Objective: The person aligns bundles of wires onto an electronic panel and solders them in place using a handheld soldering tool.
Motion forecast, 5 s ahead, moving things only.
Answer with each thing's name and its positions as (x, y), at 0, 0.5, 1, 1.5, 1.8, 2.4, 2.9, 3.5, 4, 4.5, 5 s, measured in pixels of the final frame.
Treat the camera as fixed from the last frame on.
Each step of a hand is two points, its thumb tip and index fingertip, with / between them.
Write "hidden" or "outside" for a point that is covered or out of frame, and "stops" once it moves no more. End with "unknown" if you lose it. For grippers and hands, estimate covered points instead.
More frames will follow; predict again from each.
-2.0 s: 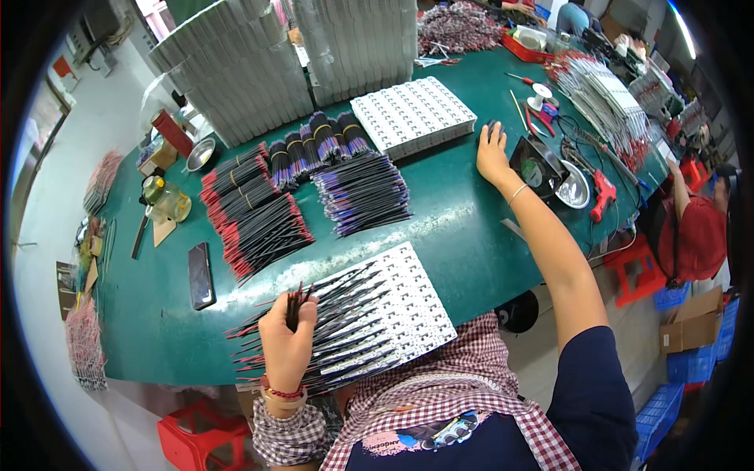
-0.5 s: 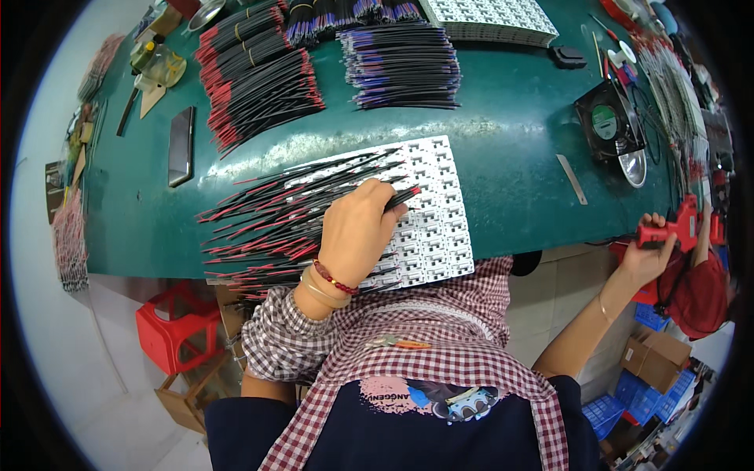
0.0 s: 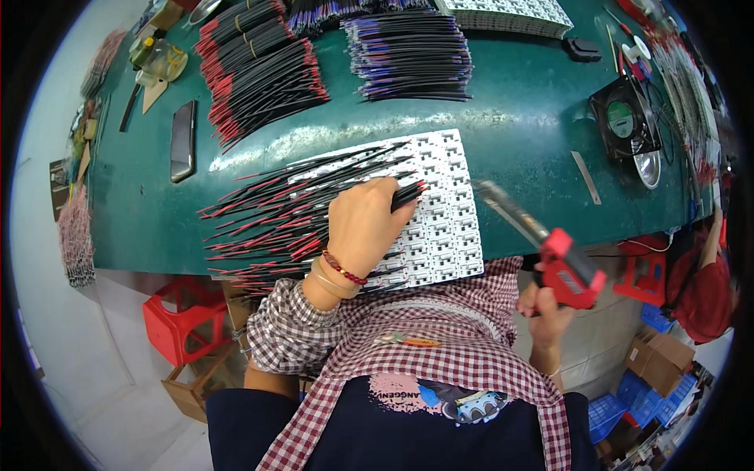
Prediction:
red soldering gun: (563, 266) (519, 269) (535, 268) (518, 273) (517, 277) (540, 285) (529, 286) (515, 288) (509, 295) (517, 292) (516, 294)
handful of black wires with red tips: (402, 197) (406, 200) (407, 200) (413, 187) (416, 187) (403, 186) (401, 218) (408, 214) (411, 211) (418, 205) (422, 204)
left hand: (410, 201)/(389, 202) (412, 207)/(394, 205) (413, 209)/(393, 204) (415, 199)/(396, 194) (416, 197)/(399, 191) (406, 196)/(396, 186) (410, 224)/(393, 218) (415, 219)/(397, 218) (418, 217)/(396, 216) (416, 215)/(398, 209) (415, 215)/(400, 209)
right hand: (543, 289)/(540, 263) (496, 295)/(499, 279) (514, 295)/(512, 267) (497, 299)/(495, 284) (495, 304)/(493, 302) (513, 309)/(515, 280) (507, 312)/(505, 287) (487, 315)/(487, 312) (484, 315)/(487, 310) (490, 321)/(490, 308) (488, 324)/(489, 312)

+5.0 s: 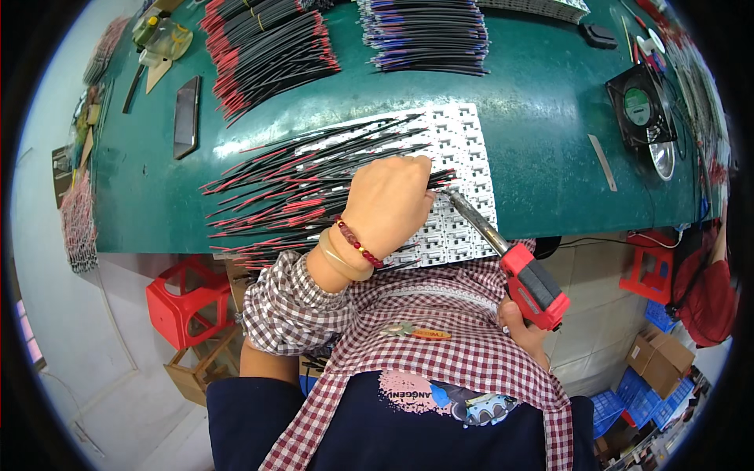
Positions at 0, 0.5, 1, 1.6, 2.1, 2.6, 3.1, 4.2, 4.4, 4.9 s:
red soldering gun: (529, 280) (545, 286) (552, 292) (536, 293) (526, 285) (532, 286) (541, 289) (556, 295) (564, 296) (553, 298)
handful of black wires with red tips: (435, 180) (435, 182) (411, 197) (415, 211) (420, 212) (422, 209) (430, 199) (433, 196) (422, 202) (415, 221)
left hand: (428, 192)/(412, 184) (429, 194)/(413, 187) (412, 197)/(411, 181) (423, 213)/(415, 202) (419, 214)/(408, 209) (420, 210)/(408, 206) (424, 205)/(414, 197) (426, 206)/(416, 195) (424, 214)/(417, 199) (421, 230)/(412, 220)
right hand: (500, 311)/(502, 298) (510, 313)/(509, 307) (521, 313)/(518, 313) (506, 320)/(505, 313) (500, 315)/(500, 301) (504, 316)/(505, 306) (508, 326)/(508, 309) (528, 317)/(531, 288) (537, 317)/(539, 286) (526, 322)/(526, 294)

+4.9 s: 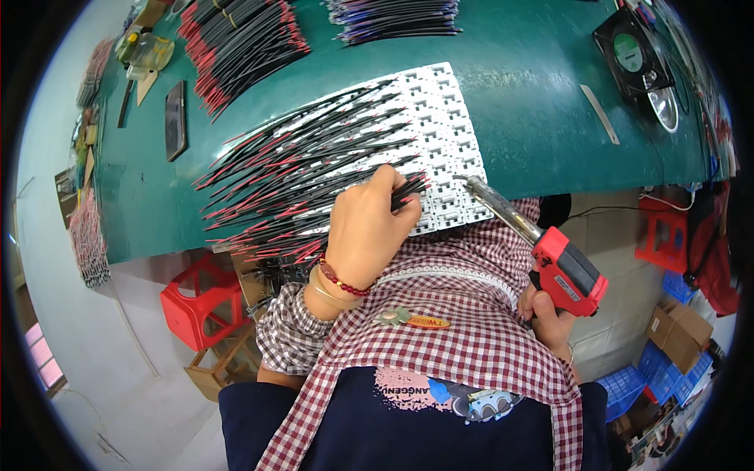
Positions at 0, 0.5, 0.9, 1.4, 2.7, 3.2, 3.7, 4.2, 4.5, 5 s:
red soldering gun: (563, 267) (547, 265) (549, 266) (542, 267) (551, 269) (544, 269) (544, 267) (578, 265) (577, 267) (546, 276)
handful of black wires with red tips: (403, 192) (408, 194) (406, 193) (409, 194) (415, 195) (420, 180) (419, 180) (418, 181) (390, 182) (410, 220)
right hand: (534, 296)/(534, 265) (521, 293)/(522, 270) (519, 297)/(519, 291) (513, 299)/(513, 290) (521, 299)/(519, 292) (516, 301)/(516, 291) (517, 299)/(519, 290) (552, 293)/(550, 259) (552, 296)/(549, 262) (522, 307)/(521, 297)

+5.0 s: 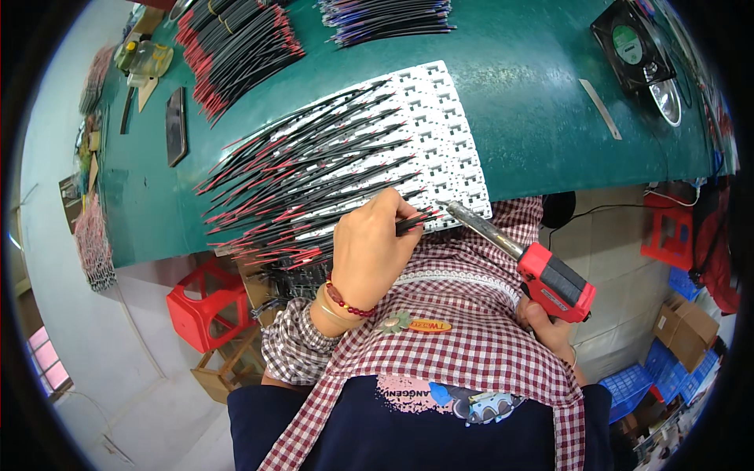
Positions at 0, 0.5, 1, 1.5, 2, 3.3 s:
red soldering gun: (549, 278) (547, 279) (549, 281) (547, 280) (571, 284) (553, 284)
handful of black wires with red tips: (408, 224) (405, 216) (409, 216) (419, 204) (415, 204) (413, 231)
left hand: (414, 223)/(403, 216) (418, 217)/(399, 218) (417, 216)/(400, 219) (418, 212)/(399, 208) (419, 219)/(402, 203) (417, 232)/(401, 237)
right hand: (524, 310)/(524, 299) (522, 310)/(520, 303) (517, 312)/(517, 305) (521, 313)/(521, 304) (541, 311)/(538, 293) (526, 316)/(524, 311)

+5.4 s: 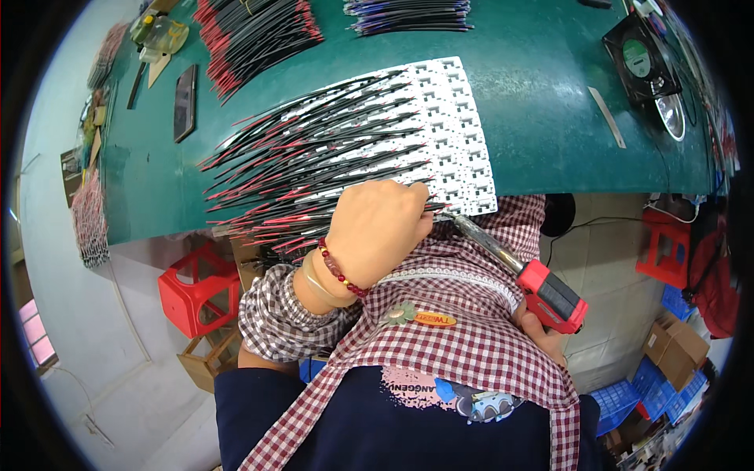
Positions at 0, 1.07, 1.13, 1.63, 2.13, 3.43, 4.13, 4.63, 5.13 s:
red soldering gun: (547, 293) (577, 291) (574, 294) (563, 292) (565, 296) (558, 296) (579, 291) (574, 282) (565, 281)
handful of black wires with red tips: (432, 207) (438, 211) (436, 209) (449, 215) hidden (456, 206) (436, 189) (443, 198) (448, 203)
left hand: (426, 213)/(406, 212) (442, 216)/(432, 209) (442, 213)/(430, 209) (453, 214)/(438, 214) unknown
right hand: (515, 320)/(515, 309) (553, 315)/(548, 296) (549, 317)/(545, 299) (535, 316)/(532, 313) (534, 320)/(531, 316) (530, 319)/(528, 314) (554, 313)/(551, 285) (548, 308)/(546, 285) (540, 308)/(538, 295)

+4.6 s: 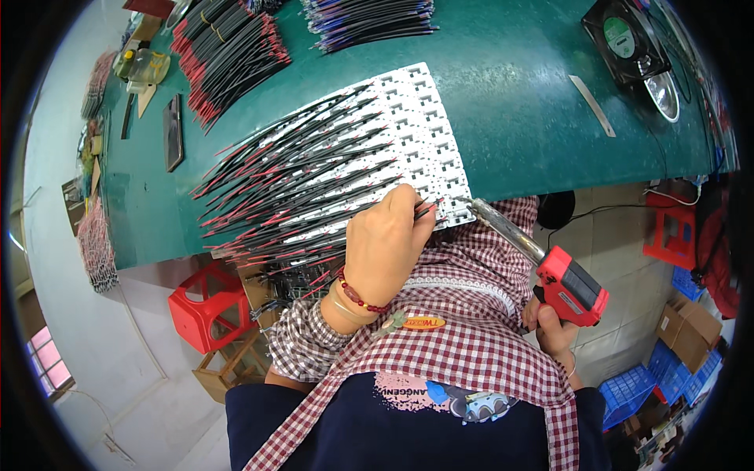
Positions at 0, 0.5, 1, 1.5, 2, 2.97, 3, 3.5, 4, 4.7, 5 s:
red soldering gun: (568, 281) (559, 281) (567, 286) (553, 293) (553, 294) (580, 271) (583, 268) (602, 228) (600, 211) (554, 191) (554, 197)
handful of black wires with red tips: (421, 210) (426, 214) (428, 210) (432, 207) (441, 204) hidden hidden hidden (381, 176) hidden hidden
left hand: (428, 207)/(413, 212) (432, 208)/(409, 219) (433, 208)/(412, 217) (432, 210)/(411, 206) (436, 210)/(416, 203) (437, 206)/(420, 200) (441, 207)/(423, 200) (209, 160)/(194, 151) (379, 182)/(358, 161) (397, 200)/(398, 183) (388, 195)/(387, 184)
right hand: (542, 310)/(539, 287) (533, 311)/(532, 297) (531, 316)/(529, 308) (522, 320)/(522, 316) (520, 322)/(522, 313) (552, 292)/(544, 313) (555, 290)/(551, 296) (575, 250)/(565, 243) (576, 228)/(564, 224) (538, 211)/(511, 213) (537, 223)/(524, 185)

